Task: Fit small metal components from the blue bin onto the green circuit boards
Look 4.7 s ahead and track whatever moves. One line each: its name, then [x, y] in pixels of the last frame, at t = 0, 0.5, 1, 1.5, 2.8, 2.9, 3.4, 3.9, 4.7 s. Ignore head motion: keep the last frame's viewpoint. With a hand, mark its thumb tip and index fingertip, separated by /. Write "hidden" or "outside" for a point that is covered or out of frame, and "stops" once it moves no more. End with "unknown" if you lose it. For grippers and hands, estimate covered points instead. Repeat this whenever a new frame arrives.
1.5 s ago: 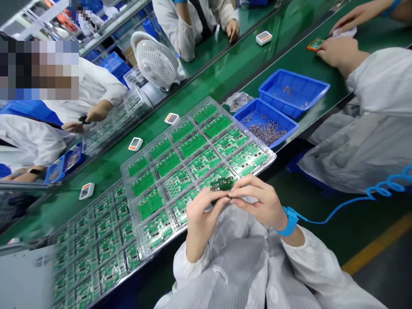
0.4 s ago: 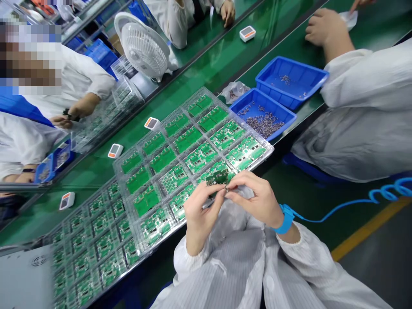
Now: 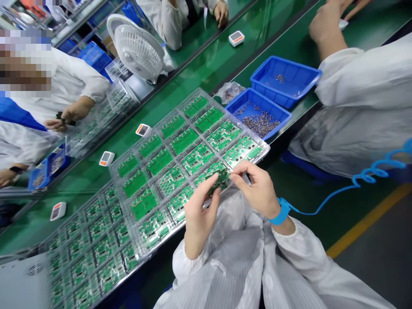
green circuit board: [218, 181] [217, 187] [218, 189] [220, 187] [219, 184] [219, 184] [216, 186] [213, 175] [223, 174]
left hand: [218, 189]/[217, 176] [220, 192]/[218, 175] [220, 193]/[221, 179] [223, 194]/[216, 180] [218, 187]/[213, 173] [217, 187]/[214, 173] [217, 187]/[209, 171] [217, 178]/[223, 168] [228, 184]/[237, 174]
right hand: [228, 174]/[232, 179] [228, 171]/[231, 177] [226, 171]/[230, 178] [234, 177]/[229, 175] [271, 85]/[267, 87] [271, 85]/[268, 87] [269, 77]/[267, 81] [240, 138]/[242, 143] [234, 176]/[230, 177]

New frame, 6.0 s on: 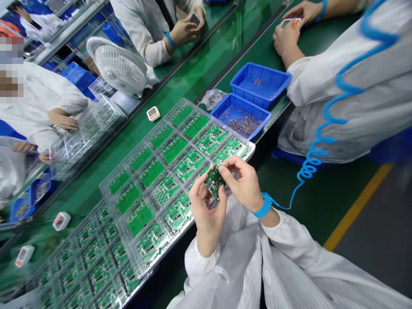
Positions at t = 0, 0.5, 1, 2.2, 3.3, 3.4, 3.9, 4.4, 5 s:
green circuit board: [214, 181] [211, 185] [150, 199] [160, 193] stops
green circuit board: [144, 214] [144, 214] hidden [141, 217] [140, 218] [140, 218] [146, 210] [159, 204] [172, 203]
left hand: [223, 187]/[205, 175] [220, 190]/[201, 180] [162, 198]/[139, 195] [144, 211]/[138, 213] [156, 207]/[133, 223] [155, 208]/[133, 222] [156, 204]/[143, 209] [168, 201]/[154, 202] [174, 201]/[163, 200]
right hand: [218, 166]/[220, 172] [213, 169]/[215, 175] [215, 174]/[213, 176] [224, 169]/[221, 171] [240, 116]/[239, 118] [241, 114]/[241, 116] [239, 110]/[238, 110] [240, 107]/[238, 111] [232, 109]/[232, 110]

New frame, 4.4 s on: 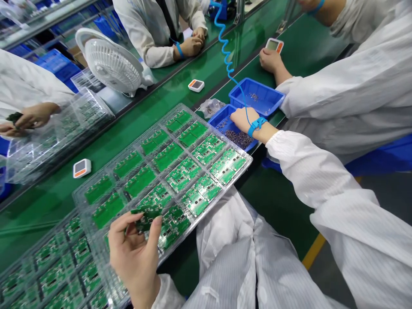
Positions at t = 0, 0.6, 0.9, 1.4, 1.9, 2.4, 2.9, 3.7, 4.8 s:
green circuit board: [147, 218] [162, 216] [162, 217] [172, 207] [182, 198] [196, 191] [189, 194] [195, 177] [198, 187]
small metal components: hidden [229, 119] [230, 119] [232, 119] [235, 116] hidden hidden [210, 182] [213, 188]
left hand: [158, 215]/[141, 216] [165, 214]/[152, 213] [166, 214]/[156, 211] [174, 212]/[169, 211] [182, 205]/[178, 207] [194, 197]/[191, 195] [187, 200]/[187, 198] [208, 186]/[204, 178] [204, 193]/[207, 191]
right hand: [237, 118]/[235, 121] [230, 119]/[229, 120] [232, 119]/[231, 120] [231, 122]/[232, 122] [238, 119]/[233, 119] [236, 121]/[232, 126] [234, 123]/[231, 128] [210, 186]/[215, 174] [211, 196]/[214, 191]

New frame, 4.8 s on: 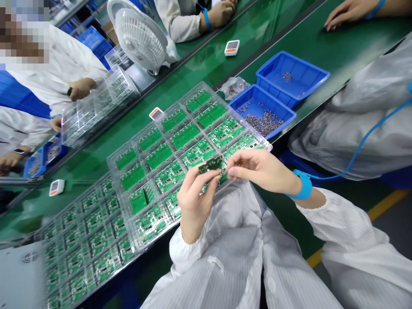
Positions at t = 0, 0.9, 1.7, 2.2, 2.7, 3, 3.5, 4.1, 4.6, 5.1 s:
green circuit board: [211, 166] [211, 168] [213, 171] [216, 175] [216, 176] [217, 177] [219, 178] [221, 178] [211, 191] [206, 194]
small metal components: [226, 170] [222, 174] [222, 179] [225, 183] [225, 183] [226, 184] [225, 184] [224, 185] [223, 195] [216, 200]
left hand: [217, 174]/[219, 173] [217, 177]/[220, 174] [217, 181]/[222, 178] [219, 184]/[223, 183] [219, 187]/[224, 184] [218, 187]/[223, 184] [219, 189]/[223, 184] [216, 190]/[222, 185] [214, 203]/[218, 200] [207, 206]/[213, 201]
right hand: [223, 177]/[227, 173] [216, 185]/[221, 176] [218, 187]/[221, 177] [222, 193]/[226, 180] [223, 192]/[228, 180] [223, 194]/[228, 182] [223, 185]/[227, 186] [225, 182]/[229, 193] [219, 198]/[223, 202] [216, 197]/[219, 209]

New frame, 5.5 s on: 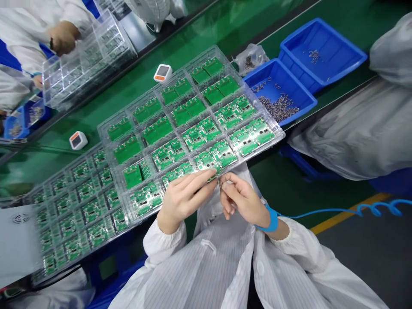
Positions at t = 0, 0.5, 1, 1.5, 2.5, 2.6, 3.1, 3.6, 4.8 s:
green circuit board: [210, 177] [211, 180] [212, 180] [211, 181] [211, 183] [211, 183] [213, 181] [216, 180] [221, 180]
left hand: [213, 184]/[216, 184] [214, 186]/[218, 187] [214, 186]/[220, 187] [214, 187]/[219, 189] [217, 188]/[220, 189] stops

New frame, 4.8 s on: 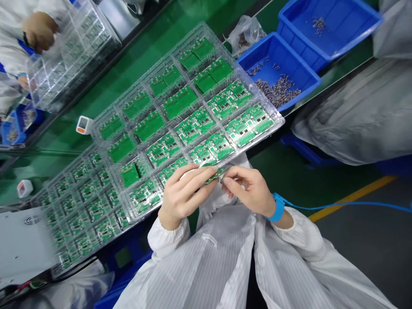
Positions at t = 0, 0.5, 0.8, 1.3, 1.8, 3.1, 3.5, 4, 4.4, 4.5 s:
left hand: [212, 183]/[219, 185] [214, 186]/[219, 188] [216, 185]/[222, 188] [217, 186]/[223, 189] [212, 181]/[220, 184] [224, 180]/[232, 174] [221, 178]/[226, 178] [221, 179]/[223, 178] stops
right hand: [221, 179]/[222, 186] [215, 190]/[225, 190] [223, 182]/[229, 192] [226, 179]/[231, 192] [230, 172]/[234, 189] [228, 177]/[230, 191] [223, 181]/[228, 189] [224, 181]/[229, 190] [225, 180]/[222, 183] [225, 181]/[222, 184]

